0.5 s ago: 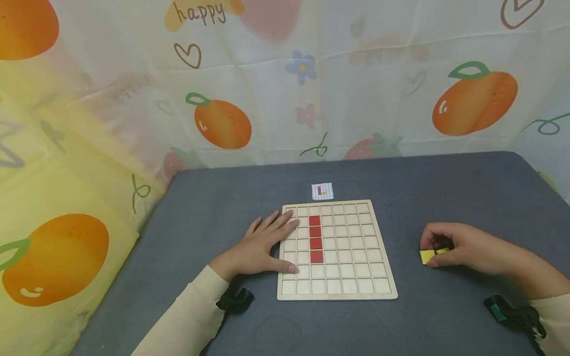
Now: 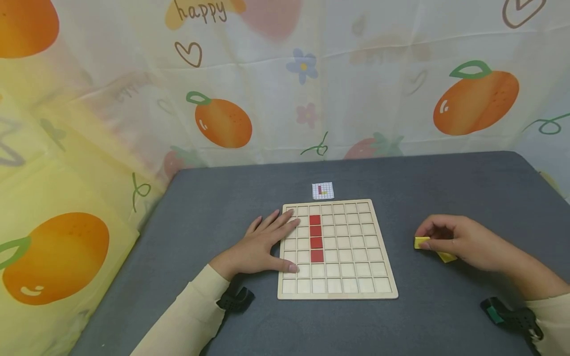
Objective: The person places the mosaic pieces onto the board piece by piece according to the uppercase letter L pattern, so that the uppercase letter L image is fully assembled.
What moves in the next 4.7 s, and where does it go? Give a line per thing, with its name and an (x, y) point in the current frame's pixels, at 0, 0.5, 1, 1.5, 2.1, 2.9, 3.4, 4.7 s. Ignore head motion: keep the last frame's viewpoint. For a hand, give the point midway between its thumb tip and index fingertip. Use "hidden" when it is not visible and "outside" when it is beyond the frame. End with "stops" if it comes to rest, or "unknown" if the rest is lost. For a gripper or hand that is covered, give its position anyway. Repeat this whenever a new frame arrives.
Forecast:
yellow square mosaic tile: (421, 242) (409, 243) (393, 247) (373, 247) (343, 250) (331, 252) stops
right hand: (412, 242) (398, 241) (382, 246) (363, 248) (335, 247) (324, 247) (324, 253) (331, 226)

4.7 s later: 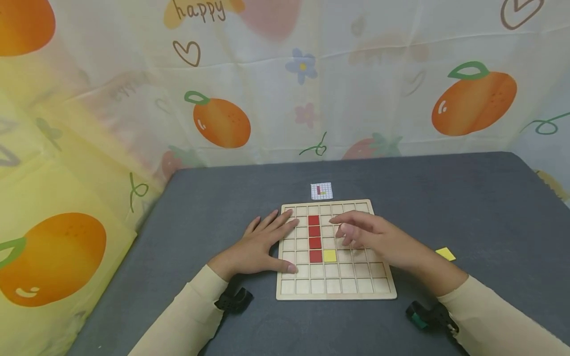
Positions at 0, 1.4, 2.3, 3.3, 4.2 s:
yellow square mosaic tile: (446, 254) (446, 254) (444, 253) (416, 252) (373, 253)
right hand: (330, 226) (426, 211) (432, 253) (408, 248) (367, 248)

